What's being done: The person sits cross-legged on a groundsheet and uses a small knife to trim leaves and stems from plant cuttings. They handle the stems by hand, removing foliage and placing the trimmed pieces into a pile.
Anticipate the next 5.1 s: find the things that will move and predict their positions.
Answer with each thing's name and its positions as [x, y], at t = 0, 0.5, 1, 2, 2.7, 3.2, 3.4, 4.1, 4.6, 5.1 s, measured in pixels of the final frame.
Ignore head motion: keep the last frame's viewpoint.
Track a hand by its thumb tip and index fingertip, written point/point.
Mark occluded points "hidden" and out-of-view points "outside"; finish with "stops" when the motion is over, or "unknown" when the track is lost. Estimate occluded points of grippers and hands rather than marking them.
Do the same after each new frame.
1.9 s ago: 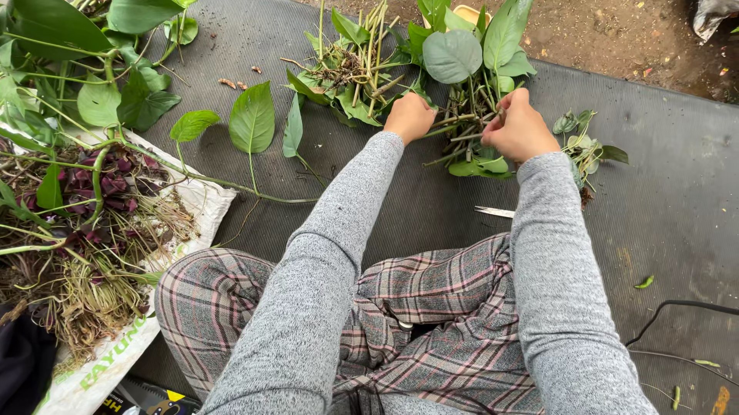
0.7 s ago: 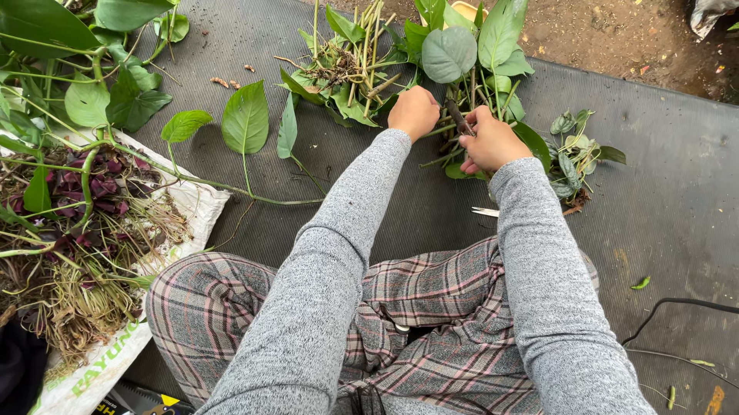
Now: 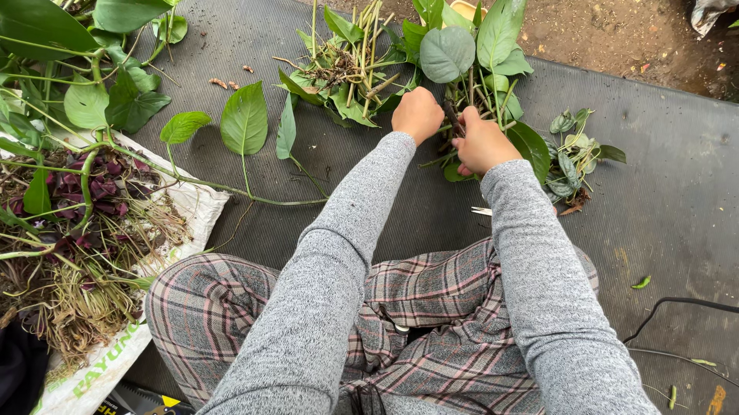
small knife with brown handle: [456, 124] [460, 134] [456, 145] [452, 192] [456, 222] [450, 220] [447, 228] [393, 235] [403, 223] [348, 257]
long green pothos vine: [214, 186] [214, 186] [214, 186] [214, 186] [242, 210] [217, 197] [195, 199] [274, 211] [268, 227] [268, 240]
left hand: [436, 106]/[434, 109] [444, 117]/[446, 118] [436, 116]/[436, 116] [131, 250]/[104, 248] [281, 236]/[277, 228] [263, 208]/[265, 207] [249, 209]/[246, 207] [331, 247]/[324, 238] stops
right hand: [455, 141]/[461, 127] [454, 147]/[462, 131] [451, 159]/[456, 143] [435, 189]/[438, 177] [446, 208]/[450, 203] [442, 206]/[446, 203] [433, 212]/[437, 211] [380, 221]/[383, 226] [388, 218]/[387, 207] [337, 255]/[340, 231]

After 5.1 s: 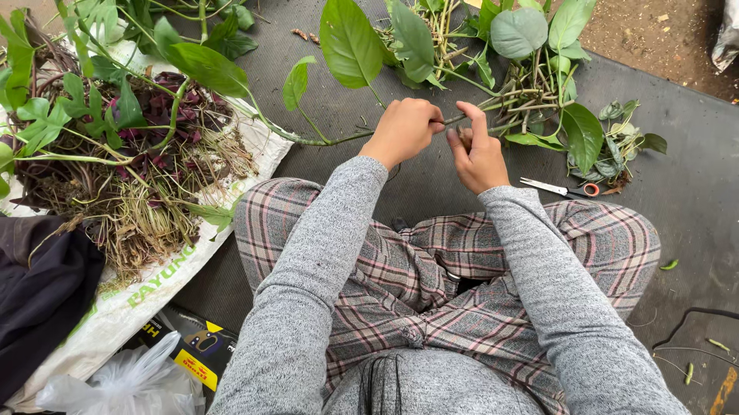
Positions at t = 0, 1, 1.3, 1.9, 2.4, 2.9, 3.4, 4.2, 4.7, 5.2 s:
small knife with brown handle: [465, 136] [477, 128] [478, 132] [455, 121] [447, 121] [452, 121] [451, 122] [449, 124] [444, 119] [444, 120]
long green pothos vine: [352, 137] [357, 128] [355, 115] [358, 127] [359, 130] [365, 129] [368, 132] [368, 137] stops
left hand: [440, 126]/[437, 122] [421, 132]/[425, 129] [419, 123]/[422, 122] [427, 112]/[430, 115] [430, 120]/[431, 119] [439, 124]/[439, 120] [441, 126]/[438, 126] stops
right hand: [453, 133]/[463, 104] [466, 124]/[471, 114] [464, 125]/[472, 104] [459, 132]/[458, 103] [453, 133]/[454, 104] [457, 133]/[458, 104] [456, 132]/[454, 110] [454, 132]/[451, 124] stops

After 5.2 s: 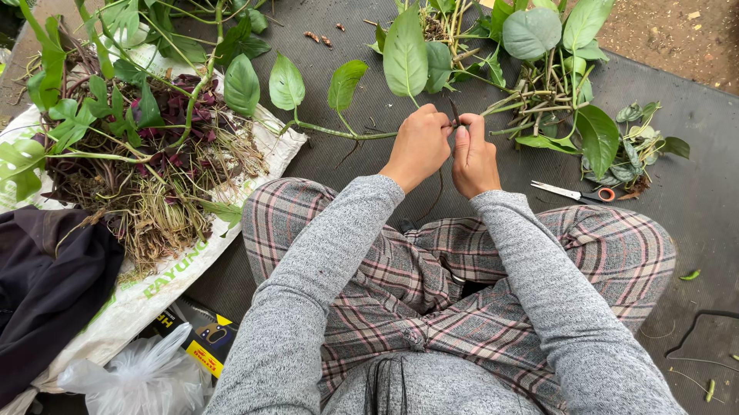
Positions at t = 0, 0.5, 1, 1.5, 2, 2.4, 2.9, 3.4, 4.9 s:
long green pothos vine: [373, 136] [375, 138] [370, 135] [372, 136] [370, 137] [370, 138] [374, 141] [373, 142] [356, 135]
left hand: [449, 128]/[447, 130] [451, 132]/[448, 134] [444, 124]/[443, 123] [447, 127]/[445, 127] [443, 130]/[440, 132] [444, 126]/[442, 124] [446, 133]/[443, 133] [445, 131]/[441, 132] [437, 107]/[434, 106]
right hand: [462, 128]/[460, 120] [462, 128]/[460, 126] [460, 131]/[460, 108] [462, 130]/[459, 116] [459, 133]/[456, 123] [462, 135]/[458, 119] [462, 135]/[457, 130] [462, 135]/[455, 131] [462, 168]/[458, 152]

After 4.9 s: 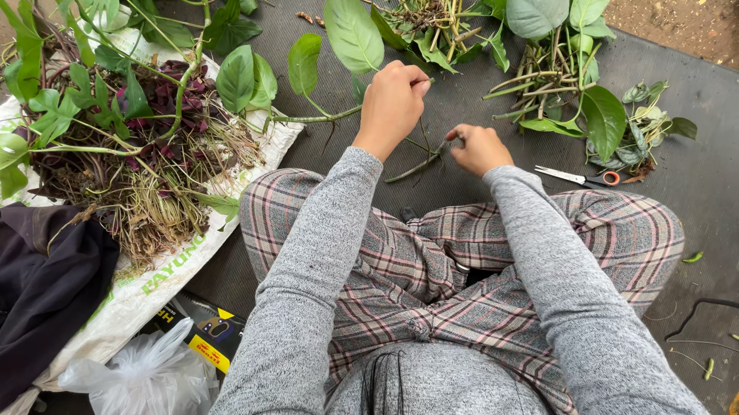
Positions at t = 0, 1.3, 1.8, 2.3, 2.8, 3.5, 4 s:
small knife with brown handle: hidden [591, 67] [619, 52] [529, 101] [447, 145] [456, 131] [457, 132]
long green pothos vine: [341, 115] [355, 124] stops
stem cutting with a single leaf: [421, 161] [605, 7] [613, 36] [617, 38] [613, 56] stops
left hand: [427, 82]/[424, 82] [437, 95]/[454, 65] [434, 99]/[457, 63] [445, 94]/[453, 72] [439, 76]/[437, 62] [444, 73]/[441, 64] [448, 81]/[443, 74]
right hand: [455, 149]/[451, 132] [574, 81]/[583, 73] [614, 70]/[612, 65] [593, 79]/[605, 61] [468, 107]/[433, 106] [470, 97]/[455, 91] [467, 99]/[457, 87]

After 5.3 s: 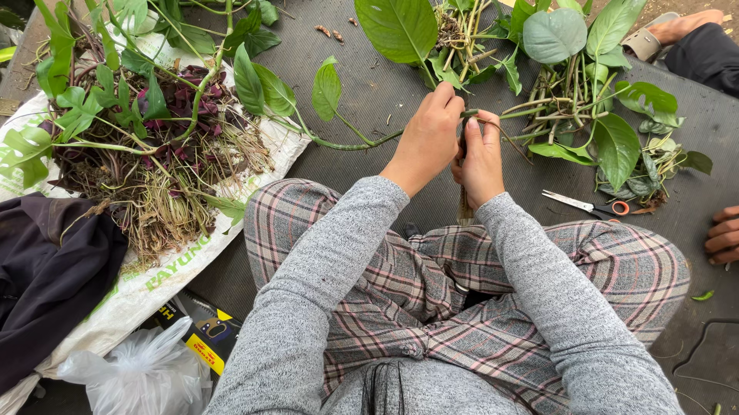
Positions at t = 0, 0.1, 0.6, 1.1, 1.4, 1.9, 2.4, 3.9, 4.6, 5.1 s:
small knife with brown handle: [464, 167] [464, 167] [466, 168] [467, 166] [474, 184] [507, 198] hidden [510, 141] [485, 144] [467, 145]
long green pothos vine: [360, 146] [360, 145] [362, 146] [363, 144] [366, 146] [343, 142] [343, 145] [361, 129] [377, 133] [373, 141]
short stem piece with aerial root: hidden hidden hidden hidden hidden [437, 181] [532, 106] hidden hidden hidden
left hand: [455, 124]/[457, 113] [456, 124]/[458, 113] [457, 128]/[459, 114] [460, 125]/[460, 112] [468, 133]/[470, 115] [427, 94]/[443, 57] [434, 99]/[450, 51] [438, 122]/[434, 122] [439, 124]/[438, 120] [438, 134]/[436, 134]
right hand: [474, 121]/[469, 115] [474, 120]/[470, 115] [475, 119]/[468, 115] [475, 115]/[469, 113] [481, 112]/[479, 108] [440, 189]/[442, 184] [523, 115]/[559, 96] [505, 107]/[505, 119] [490, 111]/[488, 93] [453, 141]/[462, 114]

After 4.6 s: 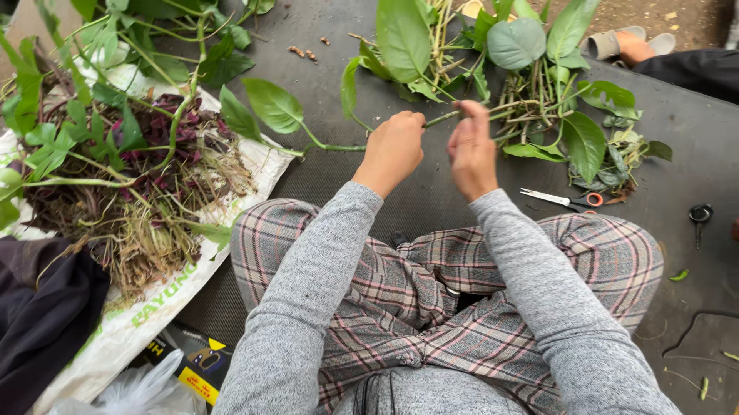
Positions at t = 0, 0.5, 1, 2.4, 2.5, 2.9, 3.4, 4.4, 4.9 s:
small knife with brown handle: [464, 149] [446, 153] [449, 150] [468, 136] [469, 135] [467, 136] [459, 136] [436, 148] [437, 145]
long green pothos vine: [360, 149] [357, 157] [352, 163] [410, 145] [410, 144] [413, 141] [413, 138] [409, 149] [410, 147]
left hand: [418, 135]/[417, 131] [419, 145]/[416, 144] [419, 151]/[416, 145] [406, 143]/[406, 140] [406, 141]/[405, 139] [404, 139]/[407, 134] [404, 131]/[410, 131] [422, 151]/[414, 147] [423, 148]/[414, 147]
right hand: [464, 119]/[460, 103] [433, 149]/[438, 124] [436, 148]/[437, 134] [448, 140]/[454, 117] [448, 138]/[460, 109] [448, 138]/[463, 106] [445, 144]/[453, 111] [440, 154]/[438, 128] [439, 152]/[437, 127]

